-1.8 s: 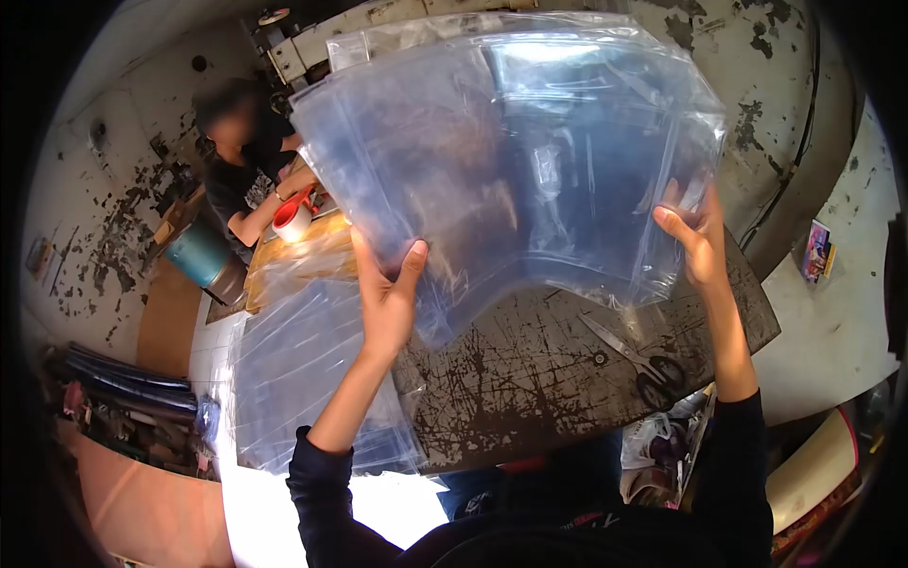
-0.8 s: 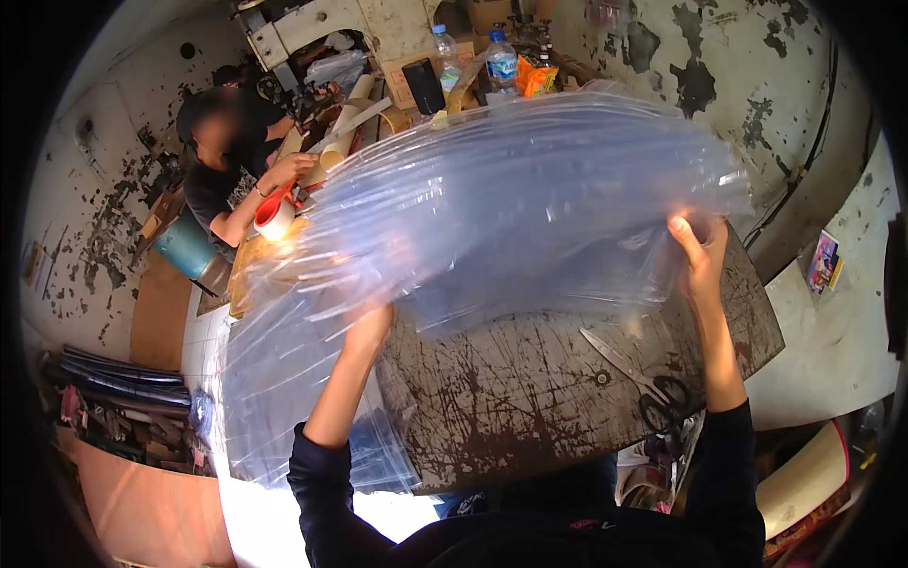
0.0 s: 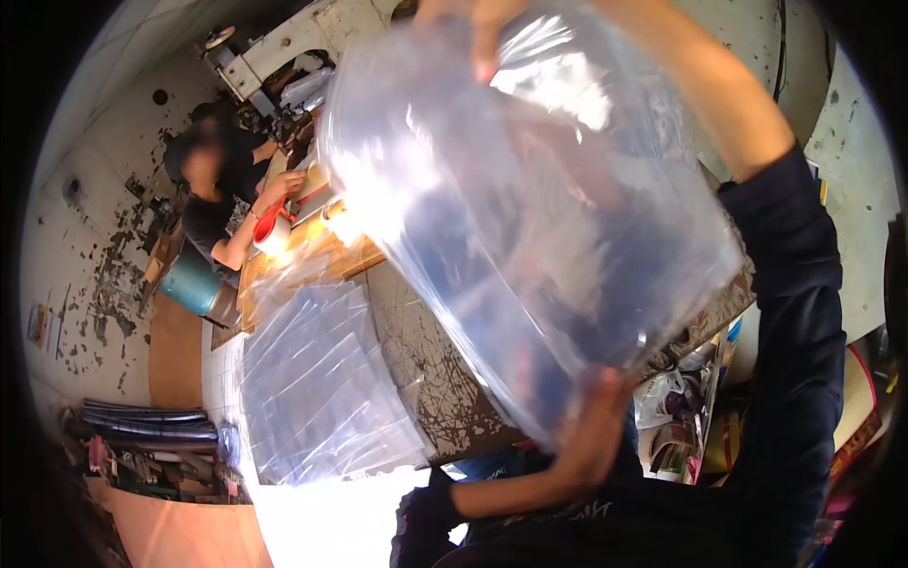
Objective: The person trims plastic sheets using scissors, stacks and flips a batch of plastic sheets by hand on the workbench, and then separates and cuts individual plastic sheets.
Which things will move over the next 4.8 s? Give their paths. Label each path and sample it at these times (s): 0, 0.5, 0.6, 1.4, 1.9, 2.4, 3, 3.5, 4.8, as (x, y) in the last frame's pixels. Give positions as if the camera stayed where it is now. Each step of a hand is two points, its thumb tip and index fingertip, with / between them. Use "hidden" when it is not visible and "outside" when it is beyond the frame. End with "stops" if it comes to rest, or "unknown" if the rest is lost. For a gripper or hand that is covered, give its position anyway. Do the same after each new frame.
thick stack of clear plastic sheets: (532, 227) (512, 312) (521, 304) (576, 292) (488, 193) (504, 265) (507, 309) (509, 327) (534, 308)
left hand: (604, 369)/(604, 351) (446, 518)/(500, 477) (408, 372)/(432, 327) (486, 262)/(478, 253) (360, 278)/(326, 249) (356, 318)/(344, 299) (411, 297)/(401, 293) (607, 402)/(606, 354) (578, 346)/(603, 322)
right hand: (495, 90)/(451, 76) (618, 304)/(608, 260) (652, 346)/(656, 314) (665, 281)/(657, 274) (627, 217)/(632, 176) (599, 252)/(614, 218) (583, 255)/(597, 254) (649, 383)/(628, 331) (647, 365)/(654, 359)

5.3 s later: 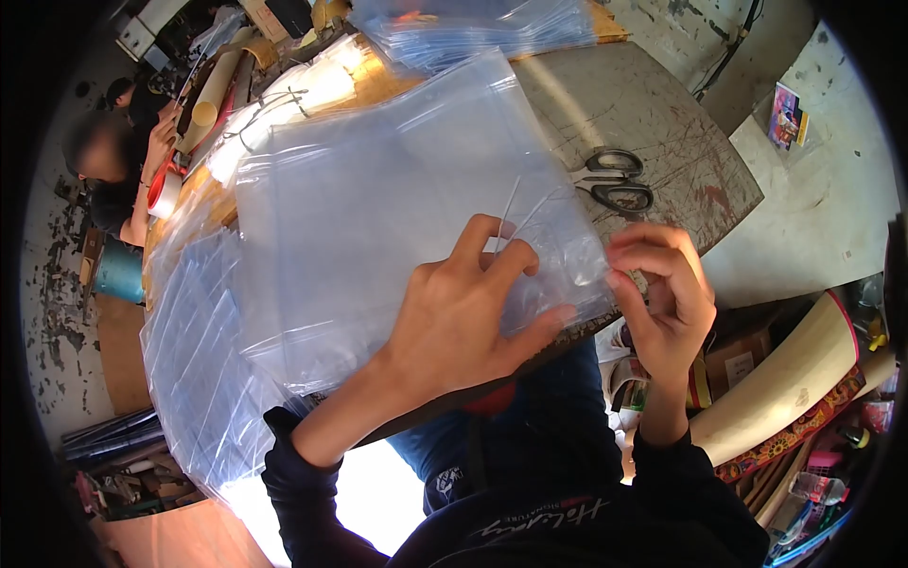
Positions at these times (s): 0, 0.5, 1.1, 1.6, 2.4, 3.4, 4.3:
left hand: (535, 291)/(532, 262) (508, 271)/(512, 239) (526, 286)/(522, 253) (536, 298)/(523, 271) (501, 287)/(499, 269) (521, 292)/(516, 267) (508, 272)/(505, 263)
right hand: (607, 274)/(616, 261) (618, 294)/(630, 275) (612, 307)/(606, 278) (615, 317)/(619, 291) (592, 319)/(608, 294) (543, 341)/(585, 291) (578, 340)/(621, 309)

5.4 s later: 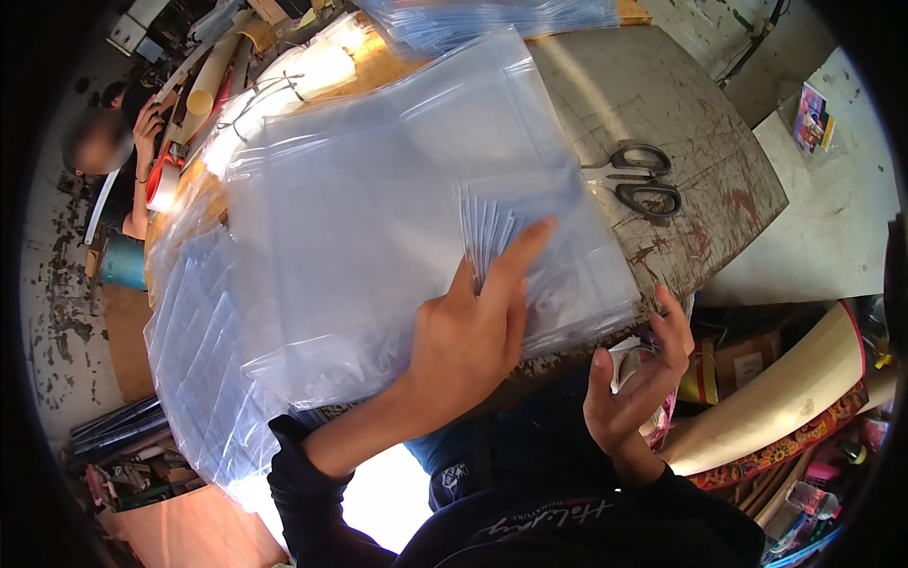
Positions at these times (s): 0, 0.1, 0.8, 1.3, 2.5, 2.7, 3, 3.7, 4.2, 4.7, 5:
thick stack of clear plastic sheets: (414, 220) (417, 219) (416, 220) (415, 222) (414, 222) (417, 221) (415, 220) (416, 221) (403, 225) (406, 253) (417, 248)
left hand: (520, 287)/(541, 254) (520, 290)/(544, 257) (514, 300)/(549, 264) (538, 304)/(546, 272) (550, 323)/(542, 284) (550, 322)/(542, 284) (526, 301)/(542, 273) (565, 333)/(556, 281) (526, 309)/(552, 272) (556, 361)/(581, 332) (576, 521)/(609, 500)
right hand: (592, 352)/(652, 317) (596, 351)/(653, 316) (591, 360)/(652, 318) (588, 352)/(649, 303) (645, 324)/(665, 288) (653, 326)/(668, 285) (665, 314)/(674, 275) (668, 320)/(673, 287) (659, 289)/(646, 259) (656, 147)/(573, 194) (569, 210)/(564, 191)

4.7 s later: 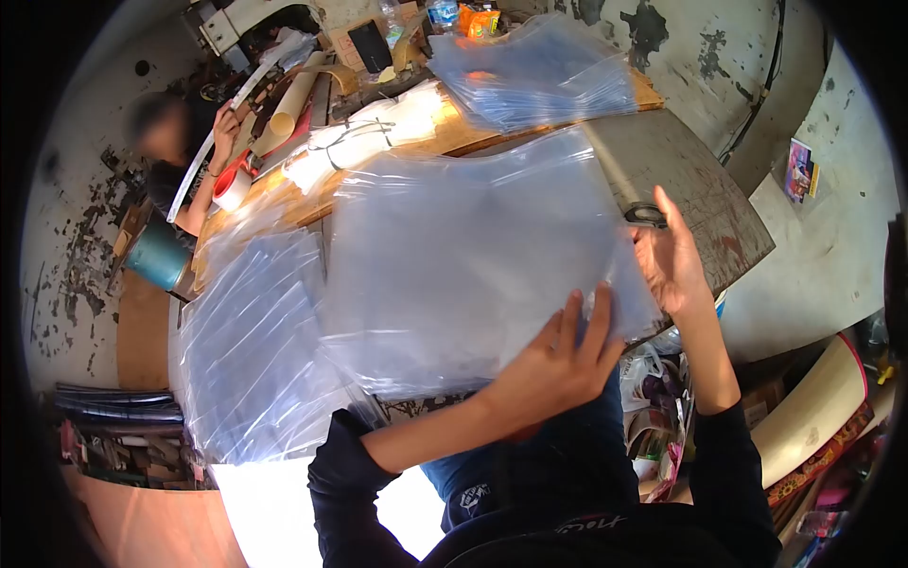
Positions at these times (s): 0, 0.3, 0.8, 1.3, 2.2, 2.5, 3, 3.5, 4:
thick stack of clear plastic sheets: (480, 263) (481, 267) (510, 261) (530, 294) (474, 20) outside (538, 62) stops
left hand: (587, 342)/(605, 318) (606, 487)/(634, 462) (360, 359)/(401, 335) (391, 312)/(383, 293) outside/(339, 9) outside (446, 44)/(455, 57) (427, 59)/(441, 75) (436, 79)/(449, 79)
right hand: (652, 196)/(598, 231) (595, 242)/(592, 232) (681, 200)/(654, 165) (662, 267)/(647, 232) outside outside (596, 18)/(598, 34) (640, 19)/(646, 18) (526, 110)/(523, 66)

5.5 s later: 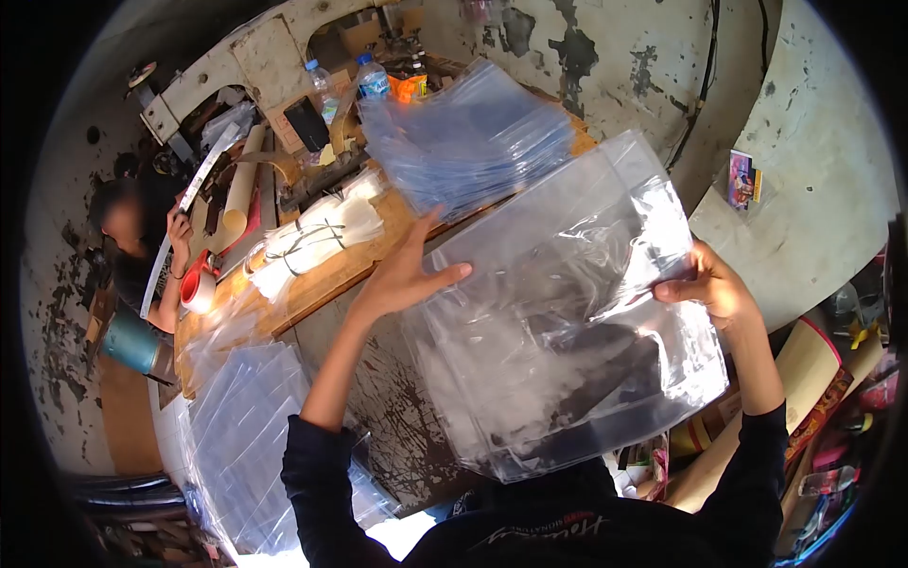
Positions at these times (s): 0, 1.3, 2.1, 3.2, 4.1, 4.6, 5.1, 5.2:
thin stack of clear plastic sheets: (567, 319) (625, 230) (619, 234) (601, 253) stops
black-handled scissors: (575, 299) (575, 299) (532, 333) (600, 310) (598, 330) stops
single clear plastic sheet: hidden hidden hidden (299, 479) (314, 480) (464, 390) (463, 401) (467, 404)
left hand: (462, 268)/(429, 209) (635, 281)/(630, 293) (514, 342)/(533, 313) (337, 480)/(299, 466) (378, 558)/(356, 530) (541, 504)/(509, 463) (487, 502)/(447, 483) (491, 499)/(454, 479)
right hand: (660, 298)/(644, 259) (690, 268)/(703, 257) (678, 271)/(705, 246) (599, 332)/(606, 305) (577, 372)/(589, 348) (622, 388)/(587, 365) (516, 454)/(517, 402) (505, 461)/(502, 407)

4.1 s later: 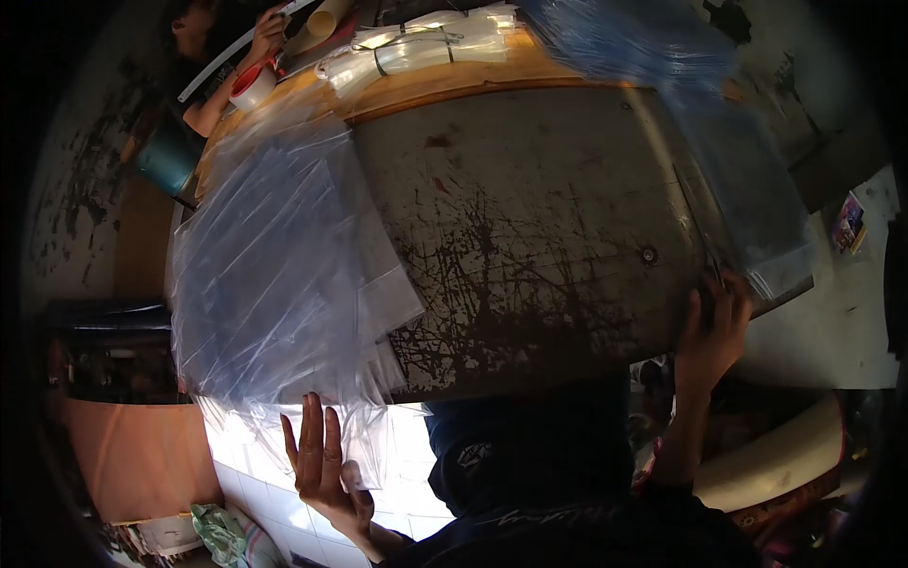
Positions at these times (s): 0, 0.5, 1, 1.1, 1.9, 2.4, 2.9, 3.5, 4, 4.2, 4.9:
single clear plastic sheet: (305, 312) (557, 257) (551, 271) (556, 276) (571, 231) (572, 234) (571, 234) (571, 232) (575, 231) (571, 236) (579, 241)
left hand: (351, 455)/(335, 403) (584, 447)/(575, 377) (515, 419)/(481, 375) (528, 418)/(497, 373) (542, 392)/(568, 346) (560, 394)/(536, 333) (566, 390)/(533, 332) (564, 390)/(532, 332) (563, 389)/(535, 332) (551, 390)/(523, 335) (547, 392)/(523, 337)
right hand: (688, 297)/(711, 274) (738, 337)/(702, 293) (590, 367)/(623, 297) (570, 372)/(598, 298) (588, 318)/(574, 304) (591, 307)/(572, 304) (595, 304)/(569, 303) (589, 307)/(570, 304) (582, 311)/(567, 299) (648, 311)/(641, 291) (652, 329)/(677, 296)

